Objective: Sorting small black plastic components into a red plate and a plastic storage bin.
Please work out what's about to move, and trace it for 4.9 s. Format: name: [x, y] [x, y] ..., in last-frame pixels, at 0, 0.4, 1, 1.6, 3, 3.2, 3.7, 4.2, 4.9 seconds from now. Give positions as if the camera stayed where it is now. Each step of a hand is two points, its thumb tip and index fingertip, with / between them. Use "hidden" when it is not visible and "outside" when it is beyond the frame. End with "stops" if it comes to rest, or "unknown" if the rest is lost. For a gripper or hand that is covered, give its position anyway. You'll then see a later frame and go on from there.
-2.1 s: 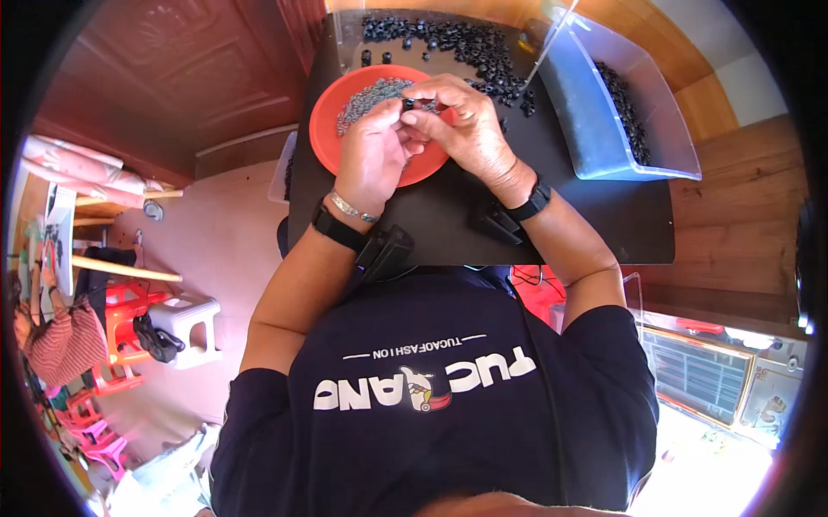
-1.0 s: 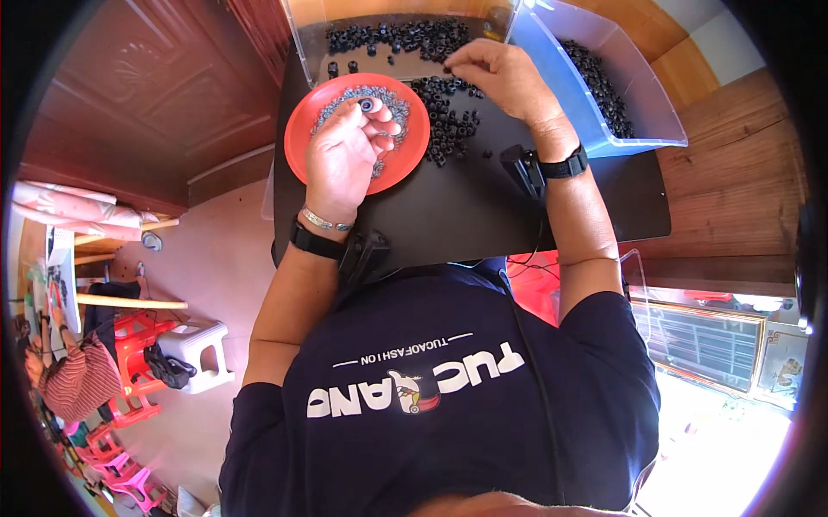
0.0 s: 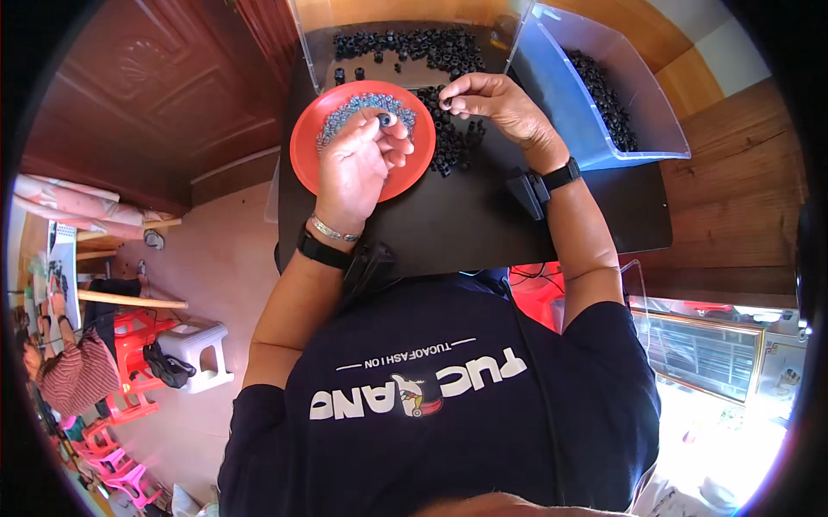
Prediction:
small black plastic housing: [384, 119] [394, 123] [396, 124] [402, 127] [404, 127] [405, 129] [416, 134] stops
small black plastic plunger: [446, 102] [434, 111] [434, 110] [428, 113] [408, 123] [408, 123] [418, 123] stops
left hand: [367, 120]/[387, 121] [378, 123]/[398, 124] [379, 123]/[400, 126] [384, 127]/[403, 129] [385, 126]/[405, 125] [389, 127]/[406, 129] [398, 130]/[414, 135] [401, 132]/[415, 133] [404, 134]/[414, 131]
right hand: [455, 103]/[443, 98] [440, 112]/[421, 103] [443, 110]/[423, 102] [437, 112]/[420, 105] [418, 129]/[403, 117] [417, 126]/[404, 115] [427, 123]/[410, 117] stops

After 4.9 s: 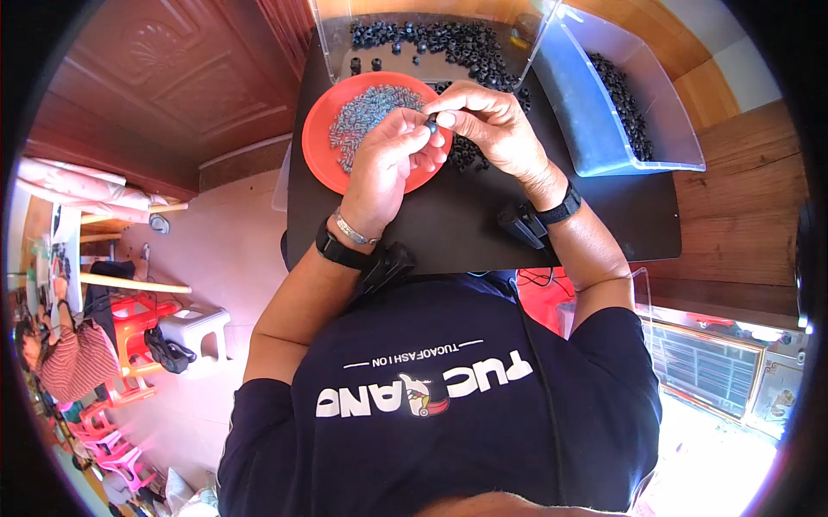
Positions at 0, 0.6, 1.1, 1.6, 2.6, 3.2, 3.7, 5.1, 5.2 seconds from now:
left hand: [421, 129]/[431, 127] [409, 122]/[421, 123] [409, 124]/[430, 123] [412, 124]/[437, 125] [416, 125]/[439, 122] [413, 125]/[429, 124] [410, 123]/[427, 128] stops
right hand: [444, 122]/[427, 112] [427, 137]/[423, 106] [425, 145]/[415, 112] [426, 141]/[421, 111] [428, 143]/[426, 109] [434, 139]/[424, 110] [444, 130]/[430, 112] [429, 133]/[421, 107] [431, 132]/[422, 107]

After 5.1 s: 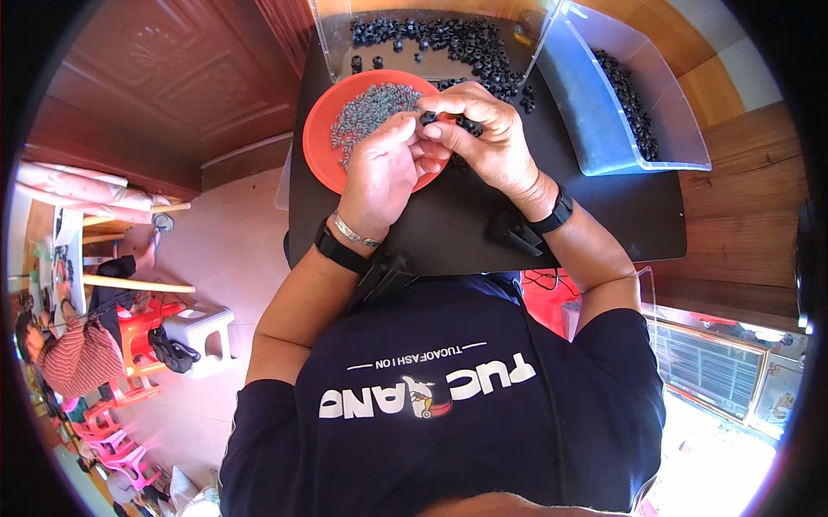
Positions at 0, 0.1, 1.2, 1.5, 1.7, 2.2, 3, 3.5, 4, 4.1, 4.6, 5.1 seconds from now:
small black plastic housing: [427, 118] [428, 120] [423, 127] [424, 124] [423, 125] [426, 127] [441, 147] [440, 182] [440, 182] hidden hidden hidden
small black plastic plunger: [432, 115] [433, 117] [431, 127] [431, 123] [430, 124] [433, 126] [447, 149] [435, 187] hidden hidden hidden hidden
left hand: [406, 118]/[430, 120] [409, 119]/[436, 120] [405, 120]/[426, 116] [407, 117]/[427, 115] [406, 118]/[427, 114] [406, 119]/[430, 113] [406, 124]/[426, 117] [356, 100]/[387, 97] [343, 113]/[377, 109] [351, 110]/[381, 108] [371, 106]/[392, 111] [362, 101]/[384, 107]
right hand: [432, 133]/[423, 106] [434, 132]/[425, 106] [425, 141]/[420, 108] [427, 138]/[422, 106] [425, 140]/[421, 108] [426, 140]/[422, 112] [424, 137]/[413, 117] [458, 90]/[455, 85] [450, 204]/[452, 184] [437, 193]/[450, 174] [451, 180]/[462, 179] [642, 96]/[649, 93]

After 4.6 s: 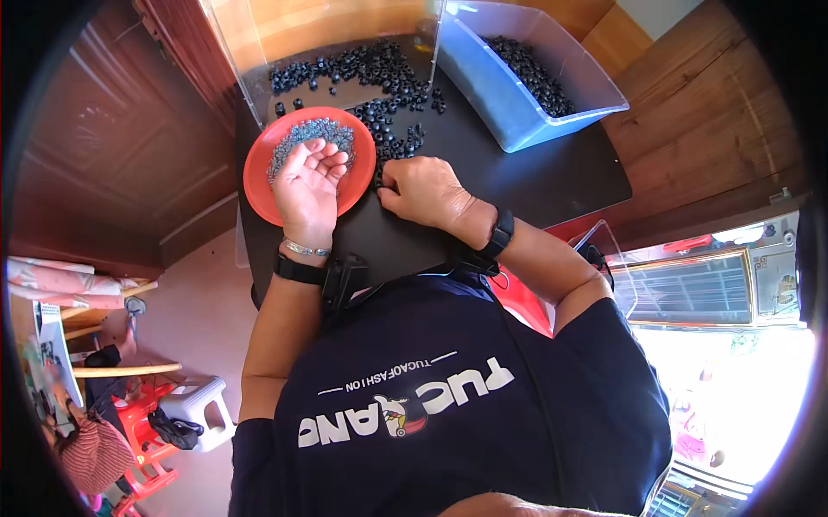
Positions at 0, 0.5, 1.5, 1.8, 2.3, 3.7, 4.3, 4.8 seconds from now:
small black plastic housing: hidden hidden [373, 116] [328, 135] [329, 138] stops
left hand: [299, 144]/[318, 145] [291, 142]/[310, 143] [299, 141]/[318, 142] [313, 139]/[332, 139] [312, 141]/[329, 136] [316, 143]/[333, 137] stops
right hand: [385, 192]/[395, 189] [532, 61]/[538, 57] [381, 124]/[379, 118] [337, 141]/[322, 131] [336, 147]/[325, 132] [339, 150]/[326, 132] stops

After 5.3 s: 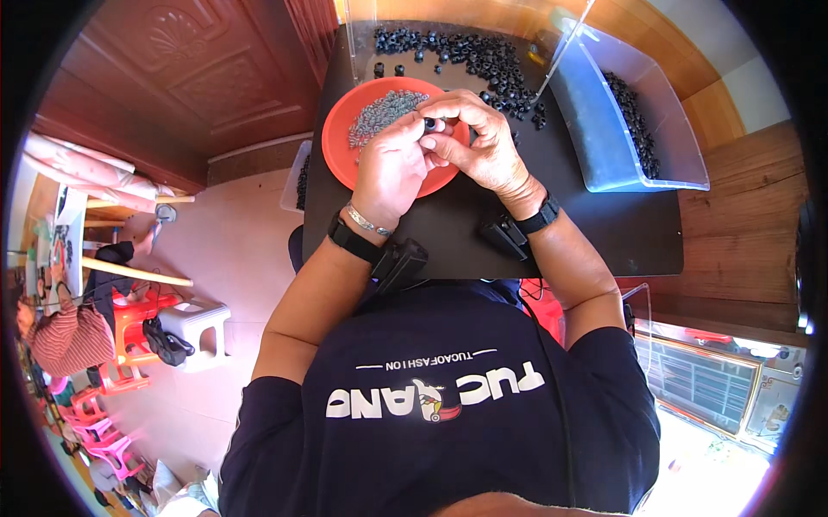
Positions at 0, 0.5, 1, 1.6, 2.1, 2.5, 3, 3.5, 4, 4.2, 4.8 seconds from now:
small black plastic housing: [428, 123] [417, 116] [379, 105] [384, 106] [388, 107] [390, 107] [434, 123] [430, 123] [408, 110] stops
tiny metal spring: hidden hidden hidden hidden hidden [424, 126] [432, 114] [429, 119] [408, 109] stops
left hand: [412, 117]/[437, 116] [398, 112]/[421, 113] [365, 105]/[383, 107] unknown
right hand: [429, 141]/[425, 114] [439, 124]/[436, 104] [440, 150]/[439, 141] [434, 145]/[429, 143] [434, 150]/[432, 144] [431, 131]/[429, 122] [444, 110]/[432, 104] [439, 119]/[426, 112] [497, 76]/[493, 73] [495, 104]/[495, 98] [498, 130]/[499, 123]

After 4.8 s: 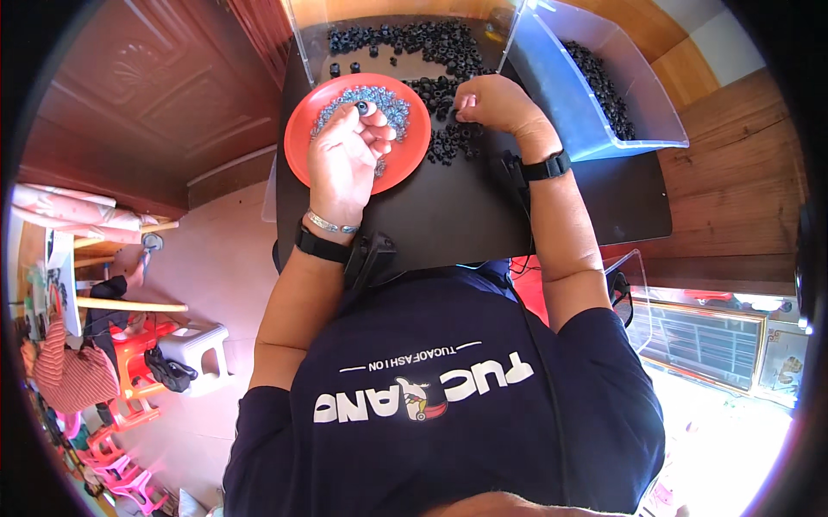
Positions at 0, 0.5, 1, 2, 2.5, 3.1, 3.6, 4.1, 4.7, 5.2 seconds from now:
small black plastic housing: [362, 107] [381, 111] [387, 112] [387, 114] [386, 113] [380, 114] [376, 112] [380, 114] [371, 117] [386, 113]
tiny metal spring: [362, 107] [381, 111] [387, 112] hidden hidden hidden hidden hidden hidden hidden
small black plastic plunger: [457, 112] [431, 78] [399, 103] [393, 106] [395, 107] [385, 112] [393, 117] [389, 110] [376, 116] [385, 104]
left hand: [346, 110]/[364, 110] [364, 115]/[385, 114] [367, 114]/[390, 118] [369, 116]/[389, 115] [368, 115]/[386, 112] [368, 117]/[379, 118] [362, 115]/[374, 116] [366, 117]/[378, 114] [360, 117]/[371, 113] [364, 115]/[381, 109]
right hand: [460, 113]/[461, 106] [437, 84]/[431, 77] [411, 105]/[399, 95] [404, 112]/[393, 102] [405, 111]/[398, 101] [399, 113]/[395, 102] [408, 113]/[405, 105] [402, 110]/[400, 100] [384, 128]/[378, 109] [390, 126]/[381, 99]

